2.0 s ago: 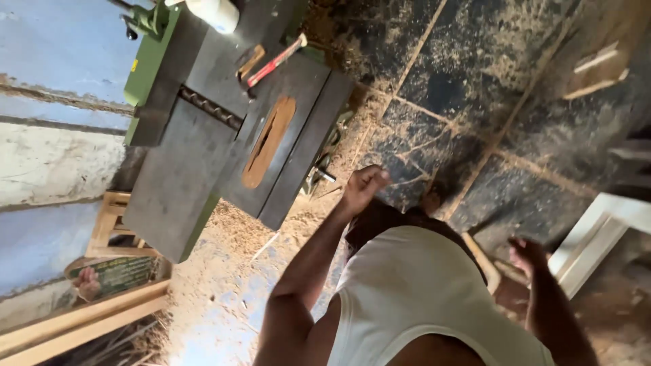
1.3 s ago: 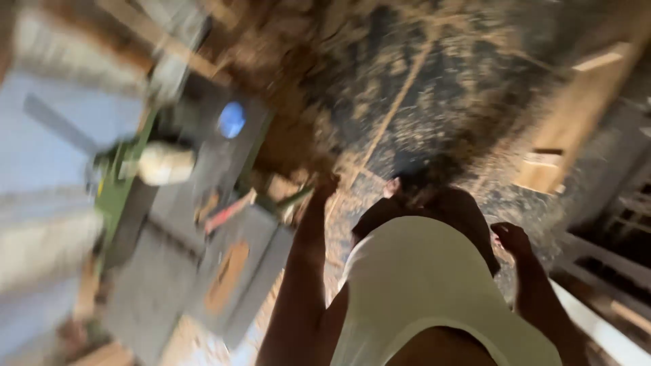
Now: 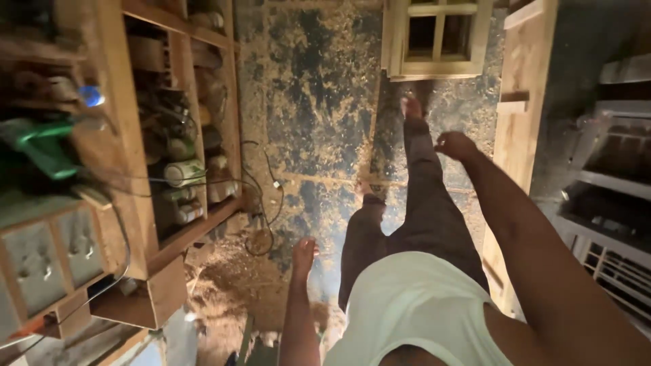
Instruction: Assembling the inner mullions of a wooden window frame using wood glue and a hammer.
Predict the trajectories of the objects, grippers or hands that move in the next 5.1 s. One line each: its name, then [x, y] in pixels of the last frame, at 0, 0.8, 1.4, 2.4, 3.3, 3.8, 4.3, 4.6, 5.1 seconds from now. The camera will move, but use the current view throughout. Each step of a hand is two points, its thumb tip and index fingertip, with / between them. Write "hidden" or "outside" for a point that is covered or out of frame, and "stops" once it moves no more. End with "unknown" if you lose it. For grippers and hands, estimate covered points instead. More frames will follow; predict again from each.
rectangular wooden window frame: [439, 20] [332, 37] [281, 56] [361, 253] [321, 331] [270, 364] outside outside [300, 336]
short wooden mullion bar: [442, 9] hidden hidden [377, 237] [336, 309] [290, 344] [282, 350] [291, 347] [306, 322]
long wooden mullion bar: [439, 22] hidden hidden [378, 238] [334, 307] [289, 343] [281, 349] [289, 350] [304, 326]
red-handled claw hammer: [229, 313] [229, 313] [229, 313] [229, 313] [229, 313] [255, 307] [212, 335] [211, 365] outside
small brown wooden tool: [212, 290] [212, 290] [212, 290] [212, 290] [212, 290] [212, 290] [247, 260] [251, 271] [255, 305]
left hand: [315, 236]/[317, 239] [348, 229]/[350, 225] [364, 237]/[366, 233] [394, 304]/[402, 275] [379, 353]/[371, 330] outside outside outside [337, 362]/[356, 355]
right hand: [434, 146]/[440, 141] [326, 65]/[327, 42] [303, 97]/[293, 83] [439, 251]/[407, 257] [286, 232]/[275, 223] [297, 250]/[293, 246] [279, 247]/[271, 244] [285, 246]/[276, 243] [300, 269]/[288, 261]

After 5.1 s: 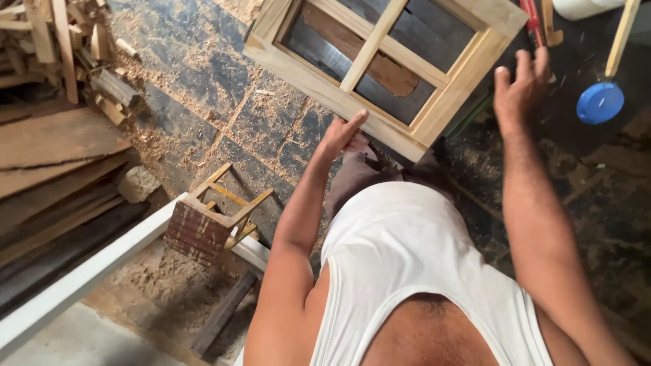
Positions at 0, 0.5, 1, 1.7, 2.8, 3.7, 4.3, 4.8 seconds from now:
rectangular wooden window frame: [378, 43] [365, 48] [364, 48] [366, 45] [359, 66] stops
short wooden mullion bar: [376, 38] [361, 44] [362, 45] [363, 42] [359, 61] [357, 63] [359, 60] [359, 44]
long wooden mullion bar: [378, 41] [362, 45] [362, 44] [362, 44] [359, 62] stops
left hand: [362, 114]/[361, 129] [359, 84]/[336, 70] [354, 83]/[336, 76] [355, 82]/[339, 75] [346, 81]/[324, 88] [348, 102]/[333, 100] [348, 104]/[334, 95] [352, 98]/[336, 96]
right hand: [501, 71]/[519, 50] [415, 124]/[447, 92] [409, 128]/[447, 95] [412, 124]/[447, 93] [406, 134]/[447, 101] [406, 137]/[443, 98] stops

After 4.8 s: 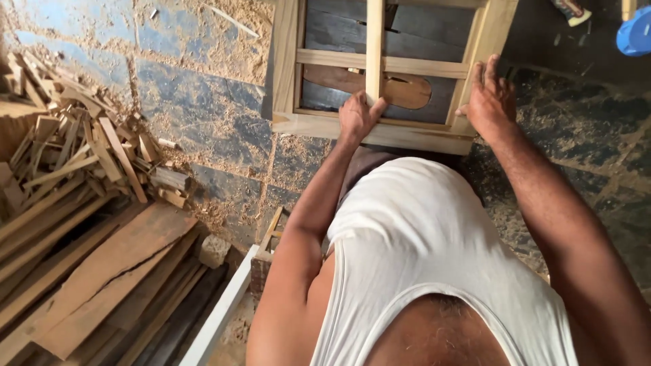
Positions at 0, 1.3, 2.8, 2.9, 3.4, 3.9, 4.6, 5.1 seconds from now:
short wooden mullion bar: [374, 46] [369, 47] [396, 24] [396, 29] [398, 23] [392, 24] [415, 32] [452, 23]
long wooden mullion bar: [381, 64] [380, 74] [449, 27] [457, 32] stops
thin wooden glue stick: [629, 8] [629, 8] [629, 8] [629, 8] outside outside outside [540, 72]
left hand: [385, 99]/[368, 103] [371, 106]/[361, 90] [387, 80]/[375, 61] [389, 81]/[377, 62] [393, 78]/[381, 60] [389, 78]/[383, 60] [403, 69]/[411, 53] [416, 55]/[439, 41]
right hand: [455, 114]/[481, 59] [451, 91]/[461, 79] [477, 98]/[499, 89] [510, 74]/[538, 61] outside outside outside [564, 119]/[559, 105]

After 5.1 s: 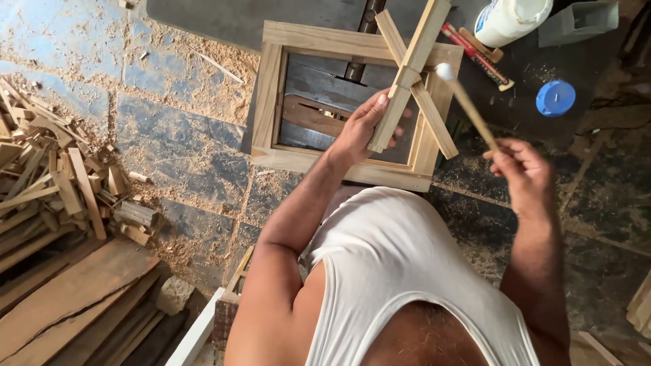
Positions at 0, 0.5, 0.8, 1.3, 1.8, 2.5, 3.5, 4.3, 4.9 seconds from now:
short wooden mullion bar: [409, 75] [404, 81] [402, 81] [400, 83] [406, 85] [409, 94] [407, 97] [432, 81] [427, 89]
thin wooden glue stick: [470, 110] [441, 111] [442, 113] [449, 122] [446, 117] [448, 123] [453, 126] [511, 116] [510, 118]
left hand: [381, 97]/[400, 88] [372, 100]/[396, 94] [371, 100]/[396, 95] [369, 103]/[392, 96] [372, 106]/[394, 99] [375, 110]/[399, 107] [374, 111]/[396, 106] [411, 107]/[411, 85] [407, 112]/[408, 89]
right hand: [498, 154]/[494, 143] [475, 144]/[479, 136] [478, 148]/[483, 141] [485, 158]/[491, 149] [484, 156]/[489, 149] [486, 156]/[490, 150] [493, 159]/[500, 154] [514, 163]/[523, 158] [514, 161]/[521, 157]

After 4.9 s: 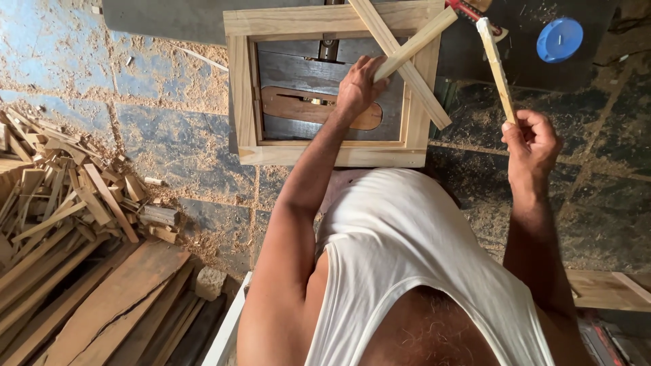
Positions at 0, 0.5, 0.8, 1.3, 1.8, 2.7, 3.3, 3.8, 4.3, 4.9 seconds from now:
short wooden mullion bar: [405, 53] [405, 53] [408, 58] [408, 62] [405, 64] [402, 49] [364, 27] [320, 78] [316, 87] [328, 46]
long wooden mullion bar: [399, 58] [399, 58] [399, 58] [399, 58] [399, 66] [403, 62] [351, 51] [307, 87] [305, 94] [321, 43]
thin wooden glue stick: [497, 73] [497, 74] [496, 72] [495, 75] [465, 90] [478, 77] [536, 18] hidden hidden [440, 102]
left hand: [387, 82]/[384, 56] [386, 79]/[383, 53] [388, 84]/[387, 58] [390, 89]/[391, 60] [387, 93]/[389, 66] [394, 76]/[402, 53] [345, 52]/[353, 33] [310, 90]/[313, 90] [309, 96]/[313, 103] [319, 52]/[320, 55]
right hand: [506, 121]/[513, 116] [505, 123]/[512, 115] [504, 121]/[510, 115] [465, 121]/[471, 120] [440, 130]/[441, 128] [443, 127]/[444, 125] [535, 48]/[536, 37] outside unknown

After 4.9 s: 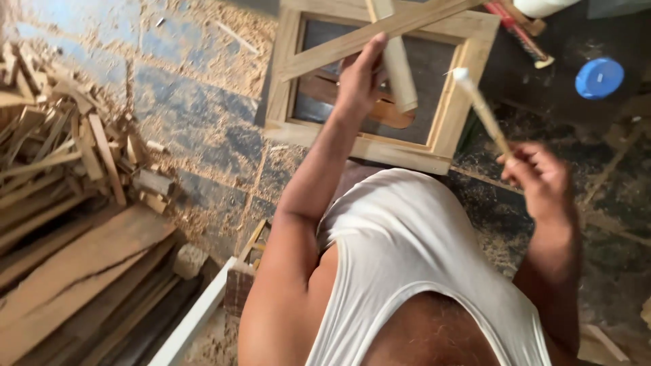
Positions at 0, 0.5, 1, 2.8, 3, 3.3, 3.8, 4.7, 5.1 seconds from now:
short wooden mullion bar: [389, 36] [381, 30] [378, 34] [351, 55] [356, 53] [360, 49] [386, 25] [391, 33] [392, 36]
long wooden mullion bar: [380, 33] [370, 26] [368, 31] [363, 39] [367, 42] [366, 37] [371, 24] [377, 28] [383, 28]
thin wooden glue stick: [483, 114] [453, 125] [456, 118] hidden outside [643, 27] [486, 105] [452, 110] [450, 104]
left hand: [379, 39]/[378, 43] [371, 33]/[373, 30] [368, 36]/[370, 36] [343, 64]/[353, 60] [345, 61]/[353, 58] [348, 54]/[358, 54] [370, 18]/[380, 26] [373, 30]/[383, 31] [375, 31]/[382, 35]
right hand: [513, 159]/[508, 153] [484, 164]/[486, 150] [485, 158]/[489, 148] unknown

